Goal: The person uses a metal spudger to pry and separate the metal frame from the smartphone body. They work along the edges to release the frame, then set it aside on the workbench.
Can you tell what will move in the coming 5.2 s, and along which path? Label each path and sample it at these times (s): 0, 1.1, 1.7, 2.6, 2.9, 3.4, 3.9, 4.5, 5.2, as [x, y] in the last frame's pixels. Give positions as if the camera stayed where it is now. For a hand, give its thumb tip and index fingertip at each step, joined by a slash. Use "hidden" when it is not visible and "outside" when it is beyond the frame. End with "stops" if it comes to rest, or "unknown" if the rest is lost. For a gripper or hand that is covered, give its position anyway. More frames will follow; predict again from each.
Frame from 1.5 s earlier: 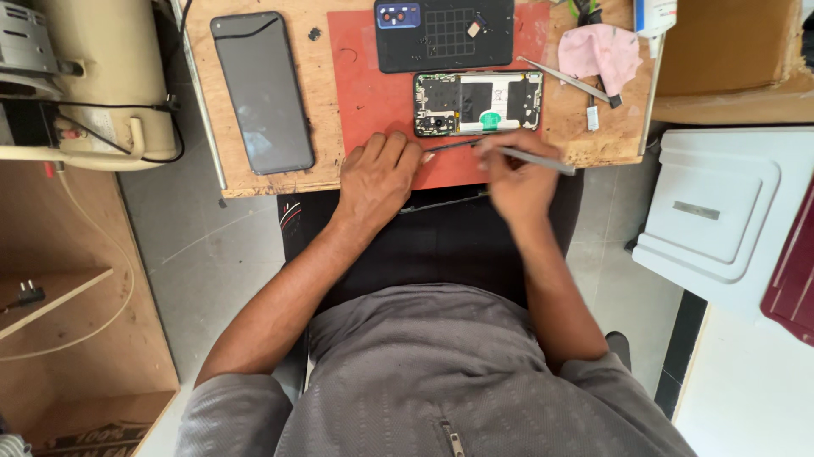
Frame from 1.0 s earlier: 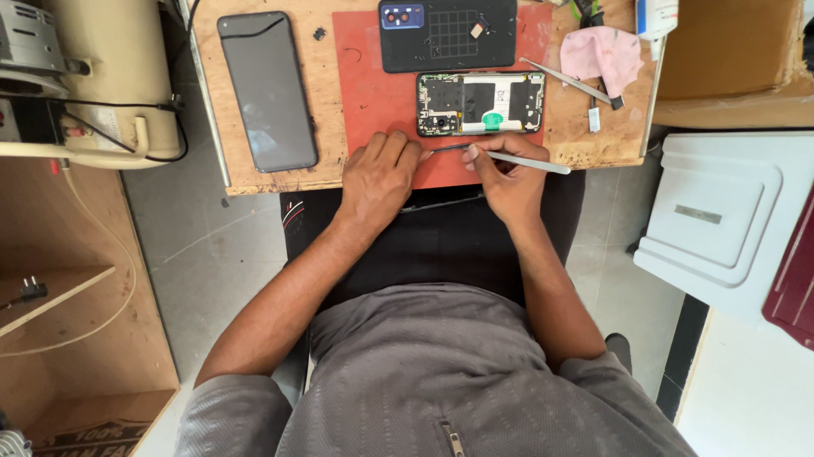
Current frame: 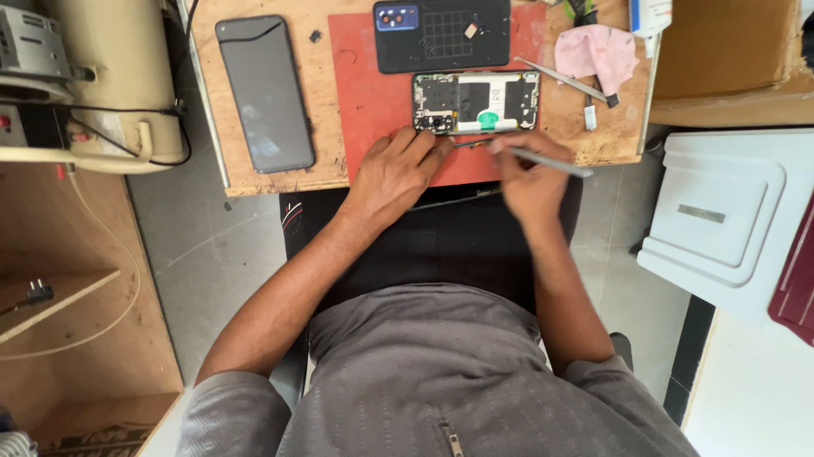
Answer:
metal spudger: [542, 160] [531, 151] [513, 153] [494, 148] [492, 141] [520, 137] [586, 139] [530, 157] [431, 159]
black hollow phone frame: [441, 176] [442, 174] [440, 175] [439, 176] [437, 176] [440, 174] [444, 174] [394, 165] [394, 165]
left hand: [429, 165]/[445, 139] [451, 159]/[439, 156] [445, 160]/[439, 157] [446, 159]/[441, 156] [441, 161]/[435, 158] [454, 162]/[435, 152] [446, 156]/[438, 153] [450, 171]/[450, 138] [423, 141]/[448, 150]
right hand: [492, 140]/[493, 144] [494, 135]/[496, 139] [481, 141]/[479, 144] [479, 147]/[474, 144] [474, 141]/[474, 141] [478, 139]/[476, 140] [523, 130]/[524, 131] [494, 154]/[487, 149] [439, 193]/[428, 178]

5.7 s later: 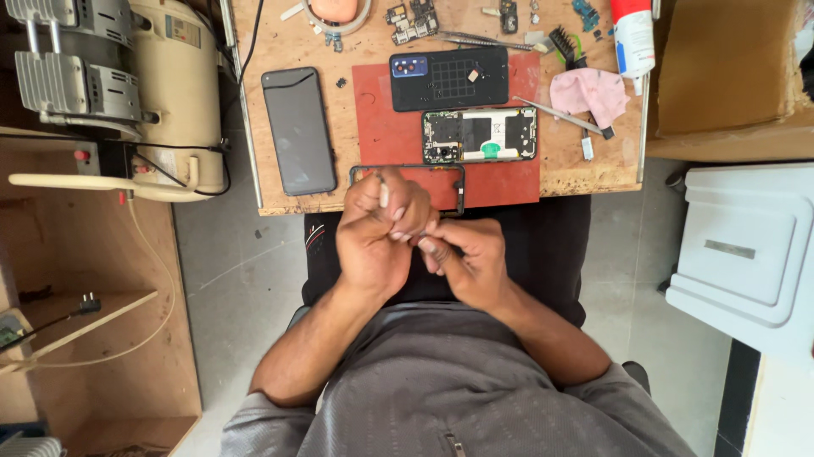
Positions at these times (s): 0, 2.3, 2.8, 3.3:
metal spudger: [410, 228] hidden hidden outside
black hollow phone frame: [407, 189] [416, 209] stops
left hand: [393, 197]/[391, 216] [408, 186]/[405, 176] stops

